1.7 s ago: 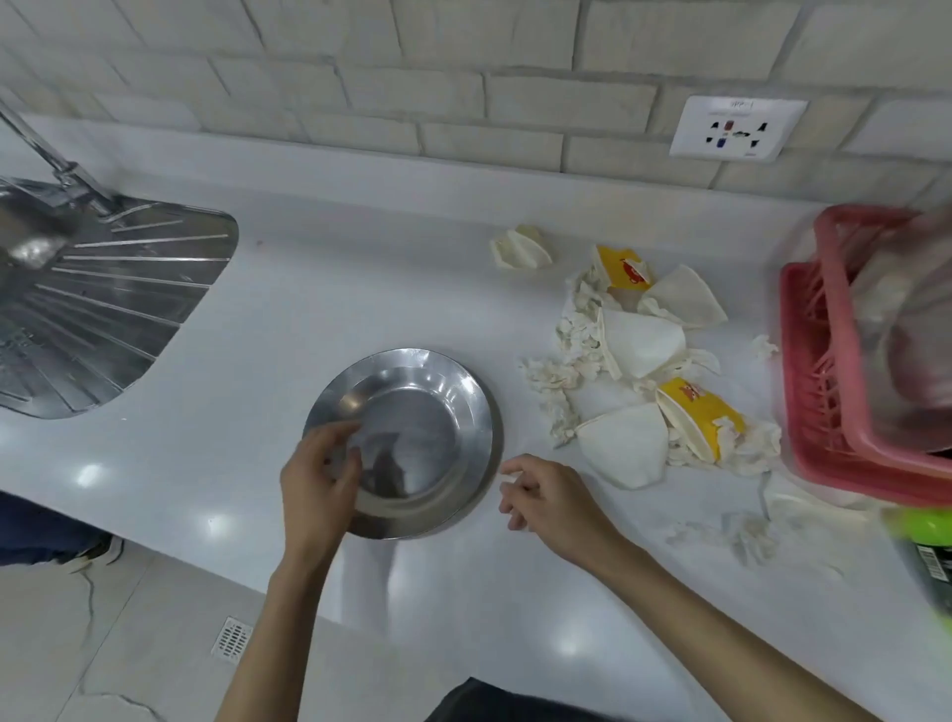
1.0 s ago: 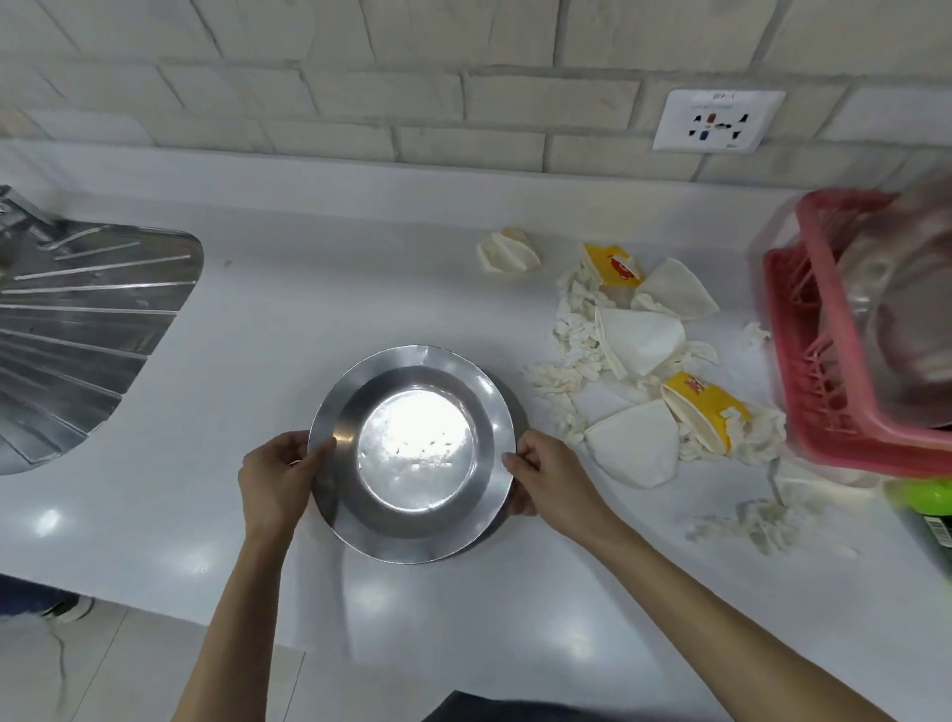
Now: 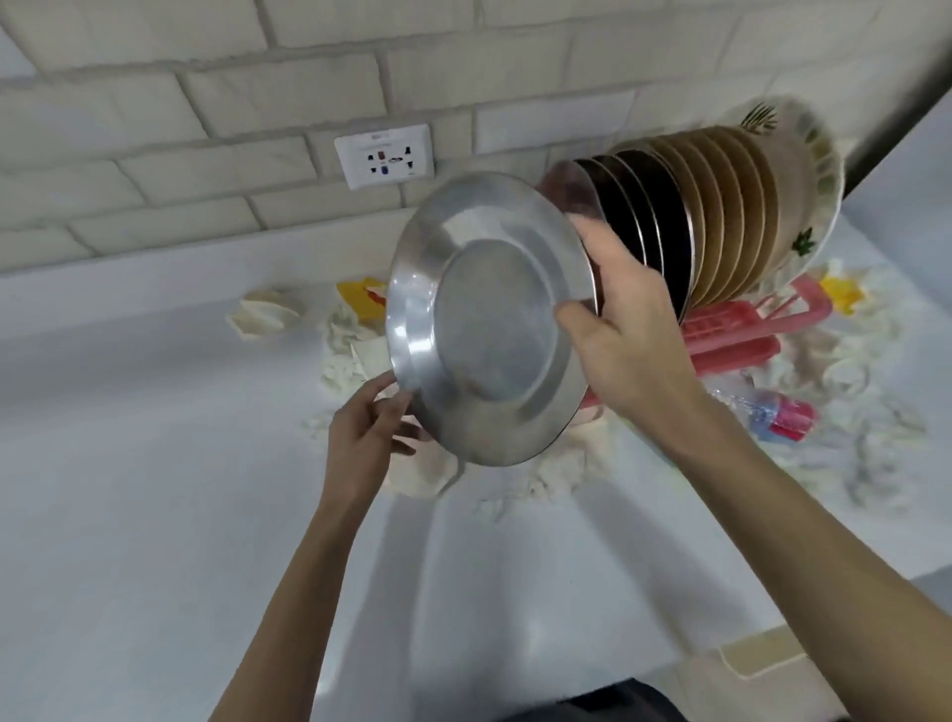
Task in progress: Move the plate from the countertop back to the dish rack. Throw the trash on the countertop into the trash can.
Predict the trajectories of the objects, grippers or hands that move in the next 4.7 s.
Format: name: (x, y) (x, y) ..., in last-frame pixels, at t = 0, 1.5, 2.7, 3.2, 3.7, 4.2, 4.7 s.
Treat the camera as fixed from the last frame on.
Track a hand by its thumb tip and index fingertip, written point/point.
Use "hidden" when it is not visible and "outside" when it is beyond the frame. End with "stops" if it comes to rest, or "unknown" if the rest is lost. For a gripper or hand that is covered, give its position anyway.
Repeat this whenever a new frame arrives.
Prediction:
round steel plate: (491, 319) (546, 260) stops
left hand: (404, 394)/(409, 372) (580, 364)/(548, 313) (581, 363)/(545, 314) (581, 365)/(546, 315) (501, 378)/(511, 331) (346, 461)/(367, 438) (275, 416)/(290, 396)
right hand: (566, 308)/(541, 221) (558, 213)/(559, 186) (553, 247)/(550, 180) (554, 254)/(554, 181) (531, 302)/(509, 255) (414, 435)/(416, 446) (366, 379)/(357, 384)

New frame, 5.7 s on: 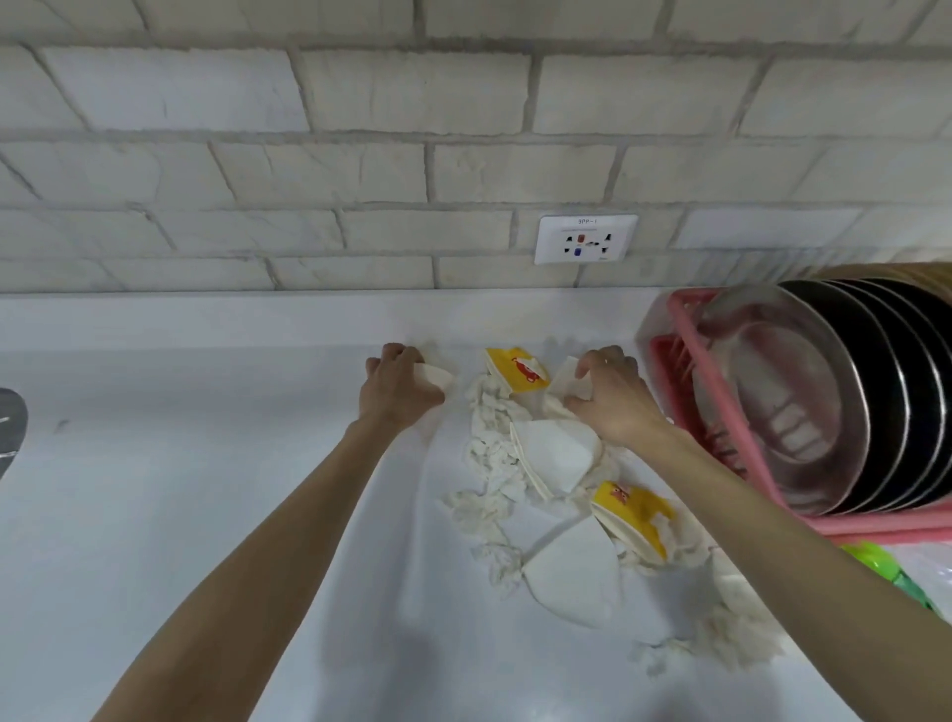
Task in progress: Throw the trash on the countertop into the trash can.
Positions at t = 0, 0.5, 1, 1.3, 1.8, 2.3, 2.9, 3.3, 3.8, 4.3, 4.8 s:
small crushed white paper cup: (430, 380) (443, 400) (474, 405) (516, 514) outside outside outside outside outside outside outside
flattened white paper cup: (567, 384) (563, 381) (581, 375) (641, 503) outside outside outside outside outside outside outside
left hand: (438, 394)/(419, 364) (464, 412)/(434, 384) (500, 417)/(470, 384) (549, 536)/(517, 483) outside outside outside outside outside outside outside
right hand: (570, 400)/(582, 377) (551, 408)/(580, 386) (568, 410)/(600, 381) (621, 567)/(658, 521) outside outside outside outside outside outside outside

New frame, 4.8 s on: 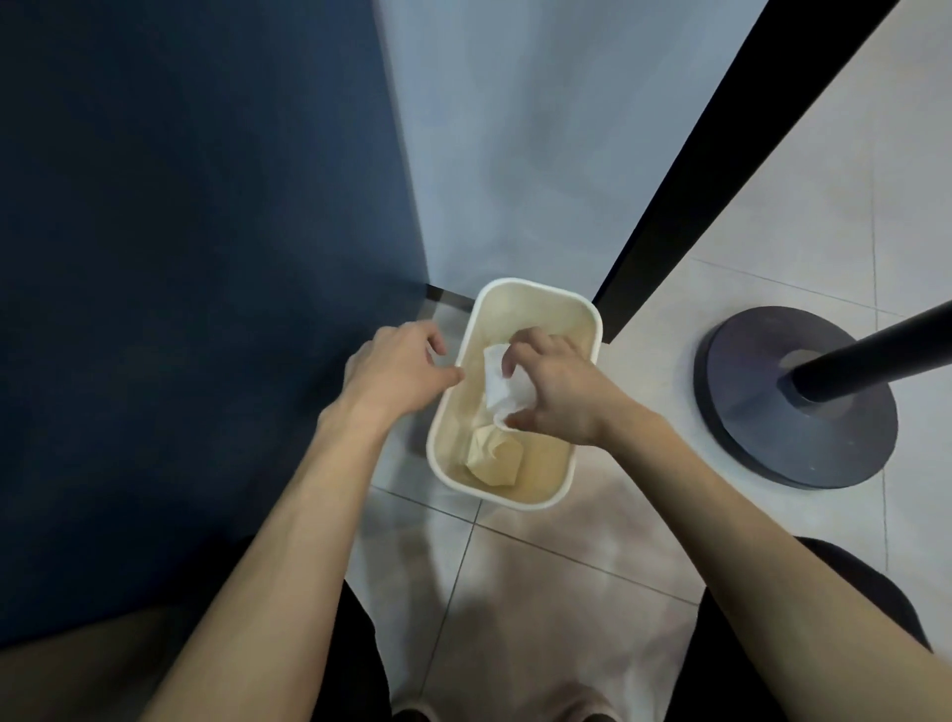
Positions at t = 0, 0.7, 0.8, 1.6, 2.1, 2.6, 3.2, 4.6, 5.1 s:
flattened white paper cup: (506, 383) (508, 410) (511, 413) (521, 398) stops
left hand: (464, 370)/(444, 357) (445, 400)/(463, 362) (454, 397)/(464, 363) unknown
right hand: (504, 420)/(504, 374) (502, 415)/(492, 378) (497, 392)/(488, 374) unknown

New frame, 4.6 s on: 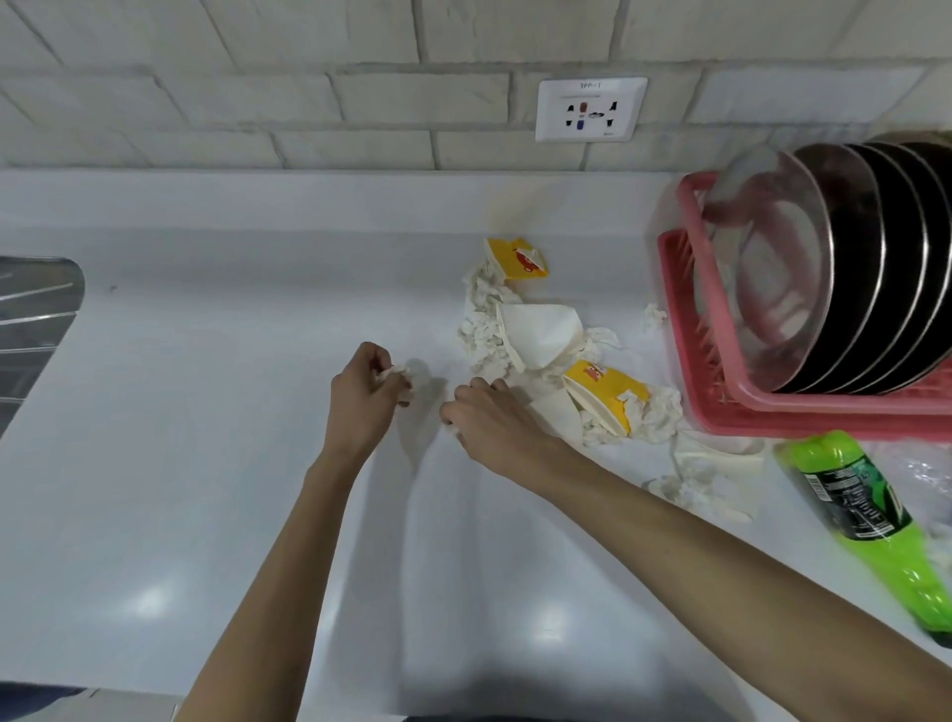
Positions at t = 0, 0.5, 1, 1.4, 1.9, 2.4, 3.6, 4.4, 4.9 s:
crumpled white tissue: (396, 380) (451, 397) (658, 514) outside outside outside outside outside outside
crumpled white tissue: (452, 424) (524, 419) hidden hidden hidden hidden outside (830, 720) (830, 720)
left hand: (393, 377)/(389, 378) (477, 391)/(458, 418) (676, 498)/(686, 524) outside outside outside outside (873, 713)/(876, 721) (844, 696)/(859, 687)
right hand: (465, 418)/(447, 418) (497, 417)/(522, 425) (710, 516)/(717, 580) outside outside outside outside outside outside

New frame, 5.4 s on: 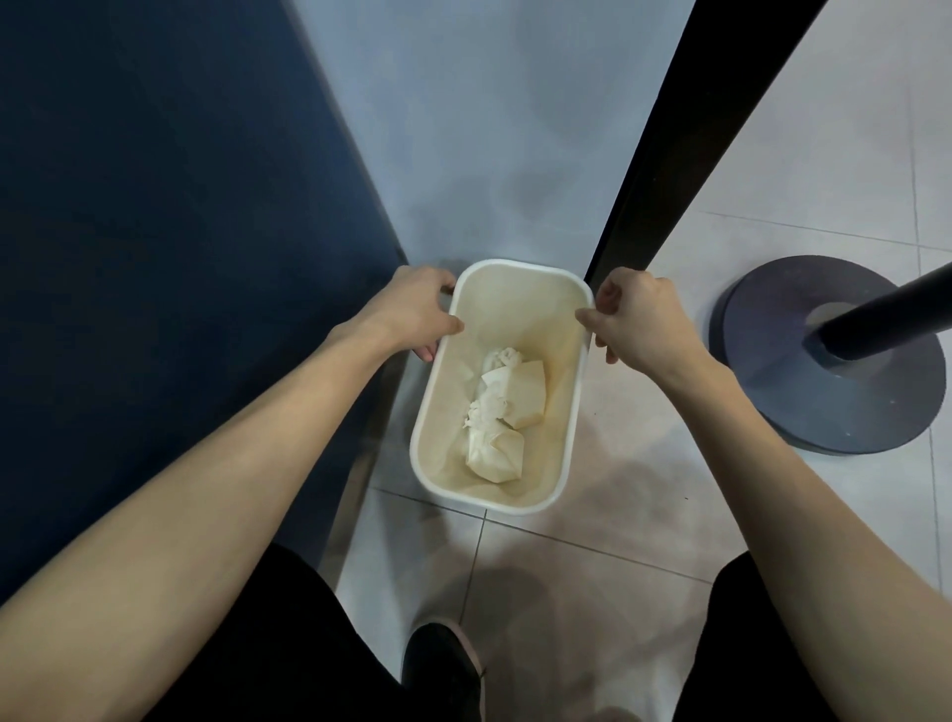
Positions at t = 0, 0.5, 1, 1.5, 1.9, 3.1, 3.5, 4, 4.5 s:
left hand: (456, 323)/(460, 286) (463, 405)/(453, 346) unknown
right hand: (587, 307)/(602, 308) (553, 351)/(547, 357) unknown

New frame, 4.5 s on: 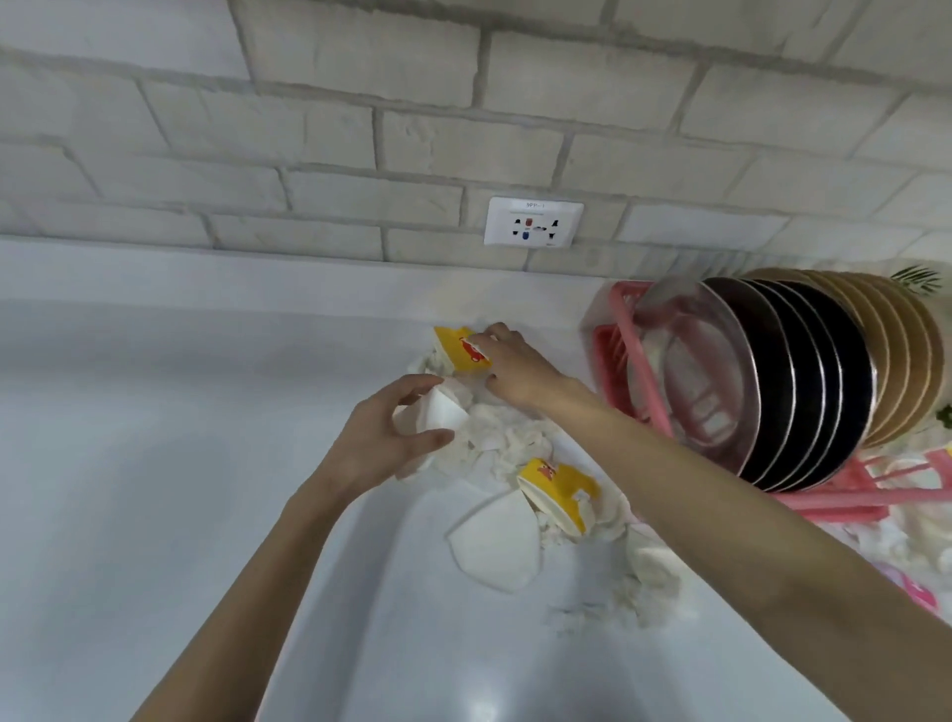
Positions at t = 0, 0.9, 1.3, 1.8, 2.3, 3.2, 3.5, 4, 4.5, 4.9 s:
flattened white paper cup: (437, 418) (427, 422) (425, 456) (586, 643) outside outside outside outside outside outside
flattened yellow paper cup: (463, 348) (470, 337) (521, 420) (688, 629) outside outside outside outside outside outside
left hand: (451, 436)/(442, 387) (436, 425)/(437, 386) (432, 403)/(458, 423) (615, 603)/(628, 571) outside outside outside outside outside outside
right hand: (495, 376)/(474, 338) (489, 346)/(486, 343) (541, 441)/(541, 459) (737, 693)/(731, 721) outside outside outside outside outside outside

